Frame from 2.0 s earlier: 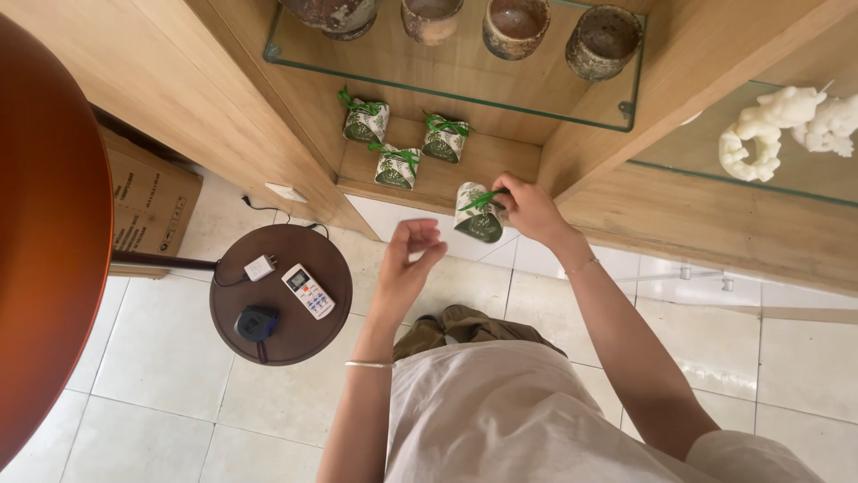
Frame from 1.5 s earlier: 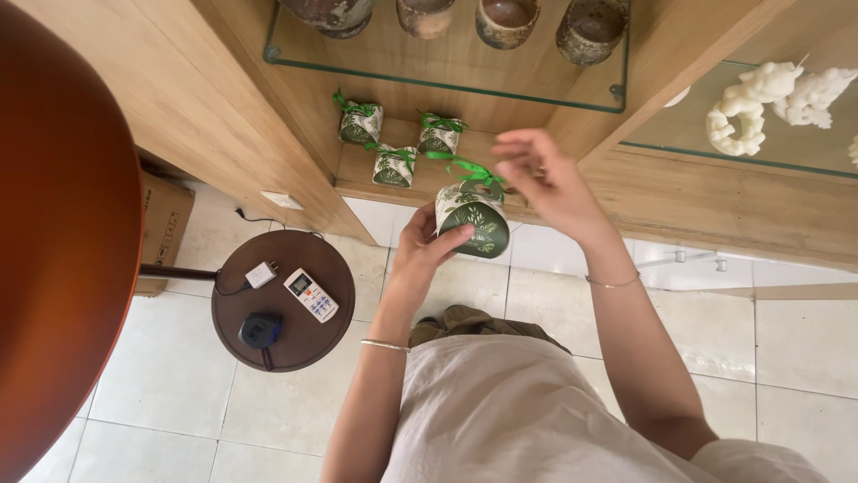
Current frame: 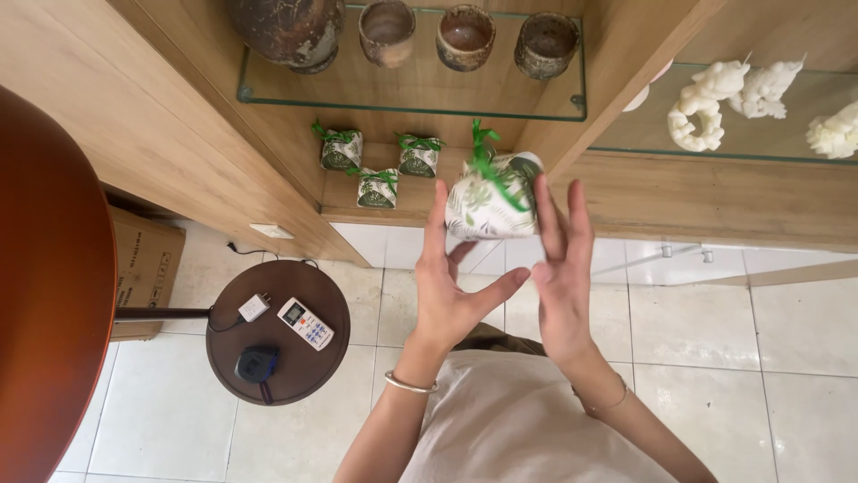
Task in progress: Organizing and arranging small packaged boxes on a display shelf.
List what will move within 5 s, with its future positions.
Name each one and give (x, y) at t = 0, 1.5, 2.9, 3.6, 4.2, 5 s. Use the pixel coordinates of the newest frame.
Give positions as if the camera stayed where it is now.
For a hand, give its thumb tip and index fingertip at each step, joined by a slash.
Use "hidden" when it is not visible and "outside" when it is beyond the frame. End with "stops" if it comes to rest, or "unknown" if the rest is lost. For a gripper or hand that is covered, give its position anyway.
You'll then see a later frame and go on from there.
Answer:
green and white gift box with ribbon: (492, 201) (757, 330) outside outside outside outside
left hand: (524, 271)/(441, 181) (745, 337)/(741, 274) outside outside outside outside
right hand: (545, 263)/(572, 183) (821, 387)/(786, 327) outside outside outside outside

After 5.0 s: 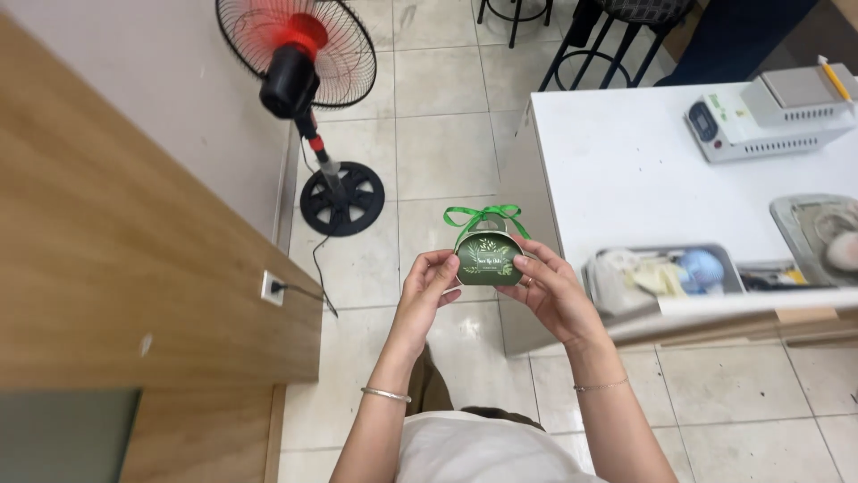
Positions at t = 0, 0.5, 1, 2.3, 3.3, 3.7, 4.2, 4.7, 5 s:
green and white gift box with ribbon: (488, 255) (479, 36) outside outside outside outside outside outside outside
left hand: (451, 259)/(455, 256) (448, 24)/(450, 37) outside outside outside outside outside outside outside
right hand: (520, 258)/(509, 237) (501, 23)/(494, 25) outside outside outside outside outside outside outside

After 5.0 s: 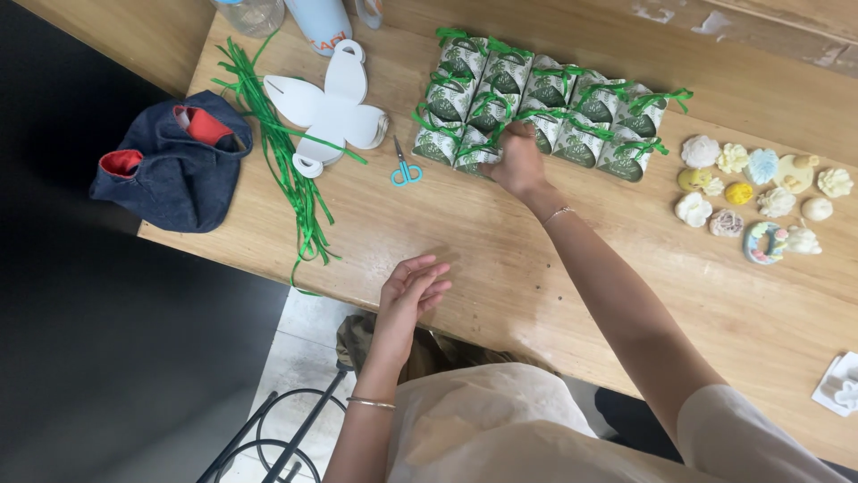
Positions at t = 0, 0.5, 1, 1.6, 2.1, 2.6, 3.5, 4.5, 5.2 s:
left hand: (429, 272)/(433, 259) (415, 285)/(419, 275) (380, 316)/(385, 302) outside outside outside outside outside outside
right hand: (481, 170)/(497, 140) (478, 160)/(495, 131) (475, 185)/(517, 139) (282, 387)/(263, 353) outside outside outside outside outside

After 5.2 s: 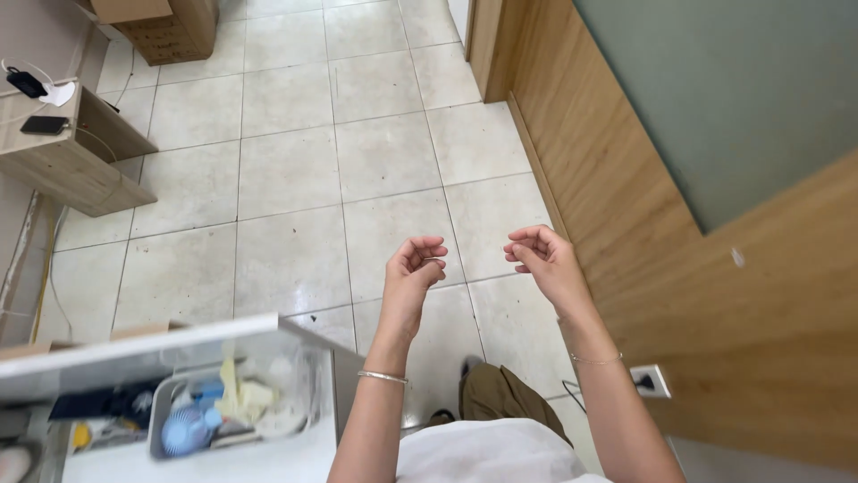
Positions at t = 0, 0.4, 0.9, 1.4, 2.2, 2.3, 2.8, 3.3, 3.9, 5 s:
left hand: (439, 267)/(440, 243) (414, 115)/(413, 102) outside outside outside outside outside outside outside outside
right hand: (515, 242)/(511, 237) (479, 82)/(475, 79) outside outside outside outside outside outside outside outside

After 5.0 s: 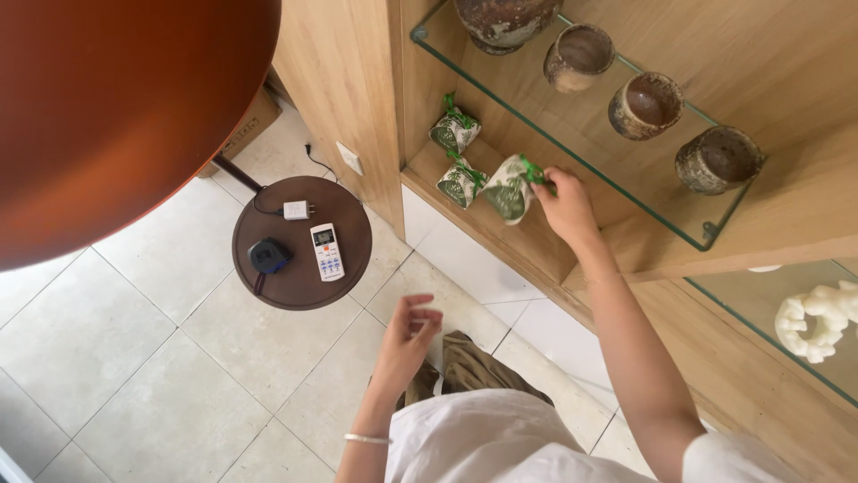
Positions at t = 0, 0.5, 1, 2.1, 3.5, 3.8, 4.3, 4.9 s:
green and white gift box with ribbon: (511, 190) (496, 267) (476, 243) (475, 252) outside outside outside outside
left hand: (437, 322)/(432, 300) (477, 284)/(459, 234) (438, 259)/(434, 220) (458, 332)/(441, 255) outside outside outside outside
right hand: (536, 184)/(540, 178) (505, 229)/(501, 223) (508, 268)/(475, 255) (484, 308)/(525, 254) outside outside outside outside

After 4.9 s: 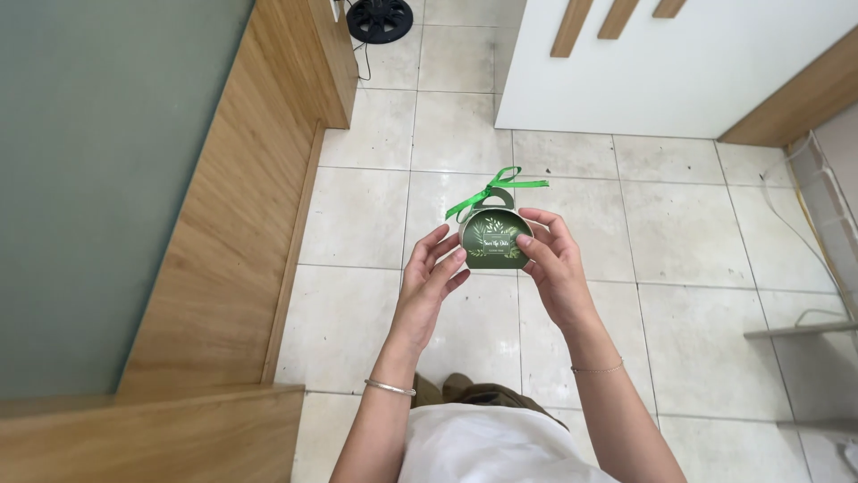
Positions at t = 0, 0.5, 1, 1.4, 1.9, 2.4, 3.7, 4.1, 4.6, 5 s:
green and white gift box with ribbon: (495, 235) (464, 33) outside outside outside outside outside outside outside outside
left hand: (458, 254)/(448, 227) (441, 37)/(431, 40) outside outside outside outside outside outside outside outside
right hand: (524, 237)/(521, 212) (484, 29)/(483, 23) outside outside outside outside outside outside outside outside

